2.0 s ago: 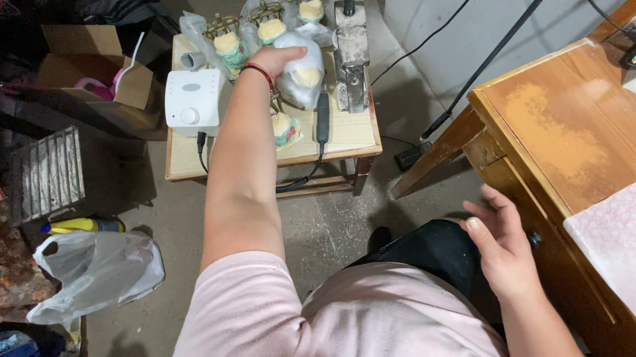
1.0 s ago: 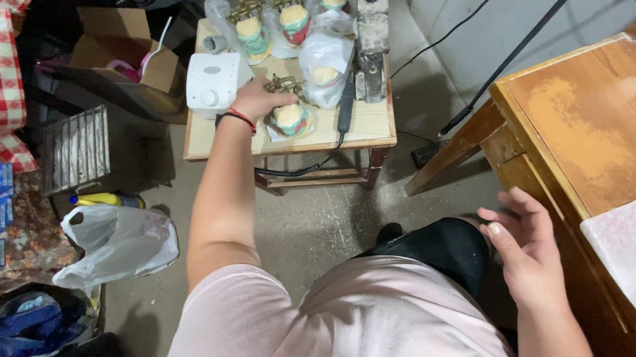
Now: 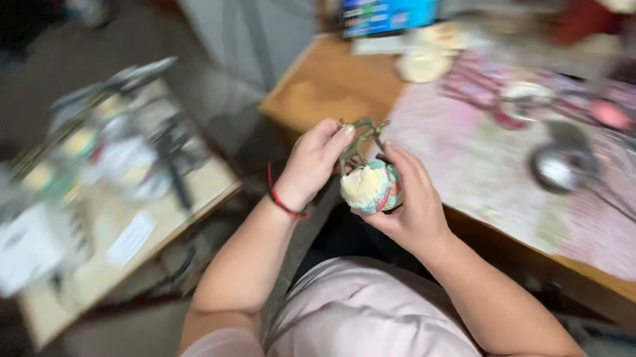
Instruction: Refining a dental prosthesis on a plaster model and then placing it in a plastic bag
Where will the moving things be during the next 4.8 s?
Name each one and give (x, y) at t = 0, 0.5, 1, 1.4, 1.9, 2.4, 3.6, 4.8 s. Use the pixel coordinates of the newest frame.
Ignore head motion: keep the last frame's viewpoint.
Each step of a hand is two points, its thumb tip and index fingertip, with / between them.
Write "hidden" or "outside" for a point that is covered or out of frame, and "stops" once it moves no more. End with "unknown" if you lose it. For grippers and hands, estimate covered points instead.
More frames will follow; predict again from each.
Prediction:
metal articulator with teal dental casts: (369, 171) (451, 157) (488, 141) (481, 137) (489, 139) stops
left hand: (351, 130)/(352, 135) (489, 176)/(488, 132) (539, 41)/(543, 79) (499, 52)/(488, 56) (503, 184)/(510, 164) (493, 171)/(501, 166) (496, 168)/(500, 167) (498, 166)/(505, 167)
right hand: (351, 209)/(390, 149) (436, 185)/(475, 140) (489, 184)/(526, 149) (500, 190)/(549, 145) (560, 171)/(546, 150) (538, 171)/(528, 159) (538, 170)/(525, 159) (539, 171)/(534, 150)

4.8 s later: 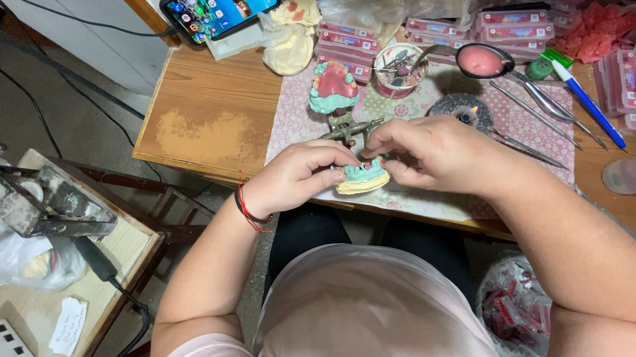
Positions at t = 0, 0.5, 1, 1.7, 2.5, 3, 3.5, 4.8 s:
metal articulator with teal dental casts: (348, 129) (349, 129) (348, 127) (349, 126) (343, 130) (339, 140) (346, 133) (344, 134)
left hand: (349, 175)/(358, 169) (347, 172)/(357, 168) (348, 171)/(358, 165) (354, 178)/(359, 166) (339, 191)/(338, 172) (349, 202)/(351, 196) (345, 192)/(342, 186) (359, 199)/(356, 186)
right hand: (387, 165)/(374, 145) (384, 163)/(376, 145) (386, 160)/(378, 144) (390, 158)/(380, 142) (396, 153)/(387, 166) (373, 186)/(361, 169) (367, 181)/(362, 165) (571, 142)/(573, 124)

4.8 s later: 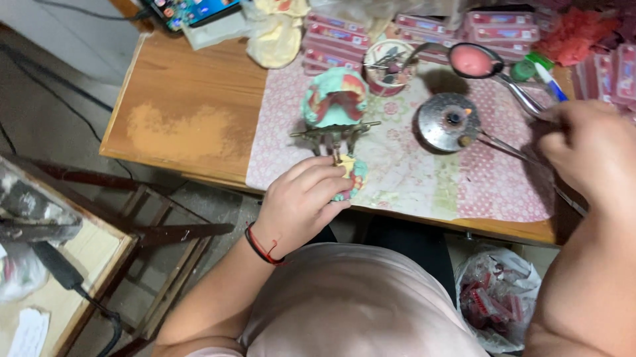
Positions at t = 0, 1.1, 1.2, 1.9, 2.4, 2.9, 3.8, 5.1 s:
thin metal wax carving tool: hidden (419, 201) (417, 199) (421, 194) (424, 196) (428, 187) (466, 179) (555, 129)
right hand: (553, 143)/(554, 126) (364, 188)/(377, 187) (364, 185)/(378, 185) (367, 180)/(383, 184) (369, 182)/(385, 185) (376, 179)/(390, 187) (412, 159)/(430, 175) (556, 142)/(555, 127)

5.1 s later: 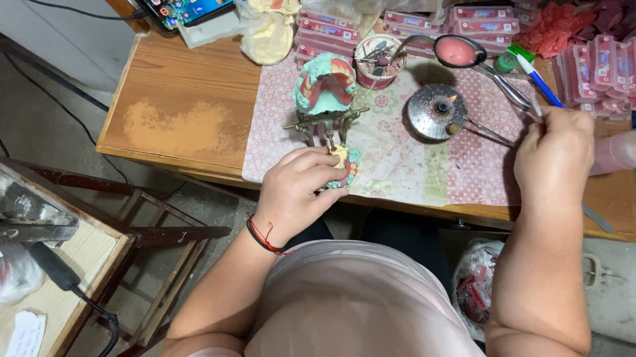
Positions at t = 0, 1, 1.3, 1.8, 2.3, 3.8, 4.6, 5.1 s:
thin metal wax carving tool: (540, 114) (508, 121) stops
left hand: (348, 187)/(344, 176) (339, 187)/(339, 158) (320, 175)/(331, 157) (322, 172)/(329, 164) (324, 180)/(329, 163) (335, 191)/(330, 164) stops
right hand: (541, 128)/(540, 114) (354, 162)/(343, 146) (352, 165)/(359, 147) (350, 161)/(362, 146) (353, 161)/(338, 148) (350, 162)/(337, 155) (350, 165)/(355, 152) (351, 165)/(358, 152)

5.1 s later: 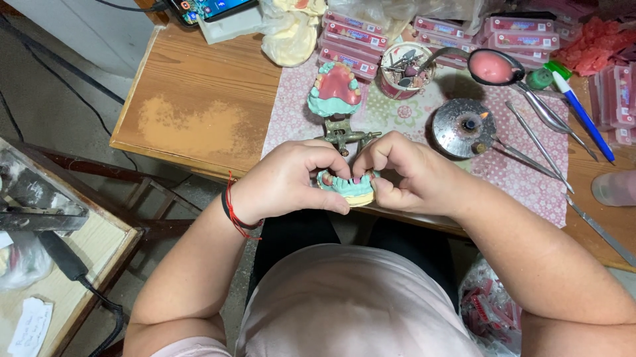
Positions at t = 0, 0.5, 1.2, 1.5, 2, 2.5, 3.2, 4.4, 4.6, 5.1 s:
left hand: (352, 210)/(347, 180) (342, 200)/(345, 180) (338, 187)/(345, 179) (342, 192)/(345, 181) (351, 204)/(344, 180) (352, 203)/(346, 179) (352, 203)/(346, 179) (329, 192)/(343, 178) (329, 186)/(341, 179) (335, 185)/(346, 174)
right hand: (369, 183)/(378, 170) (372, 181)/(370, 158) (368, 179)/(353, 173) (373, 179)/(358, 172) (371, 175)/(366, 162) (371, 179)/(382, 173) (368, 183)/(381, 172) (363, 209)/(356, 157) (362, 211)/(361, 158) (361, 214)/(362, 154)

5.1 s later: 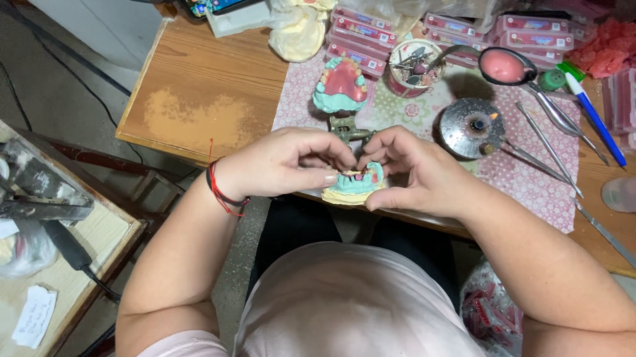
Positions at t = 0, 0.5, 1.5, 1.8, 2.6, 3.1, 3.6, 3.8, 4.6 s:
metal articulator with teal dental casts: (346, 131) (346, 127) (356, 110) (358, 110) (358, 110) (358, 110) (358, 109) (352, 108) (343, 105)
left hand: (340, 183)/(351, 172) (361, 198)/(349, 177) (358, 178)/(349, 170) (361, 177)/(350, 172) (360, 172)/(348, 172) (357, 173)/(347, 171) (367, 177)/(350, 167) (367, 196)/(349, 166) (346, 183)/(350, 166)
right hand: (365, 213)/(367, 152) (361, 209)/(380, 149) (346, 187)/(360, 160) (348, 179)/(357, 162) (352, 174)/(358, 166) (352, 173)/(359, 167) (351, 184)/(365, 160) (354, 185)/(368, 149) (358, 181)/(369, 143)

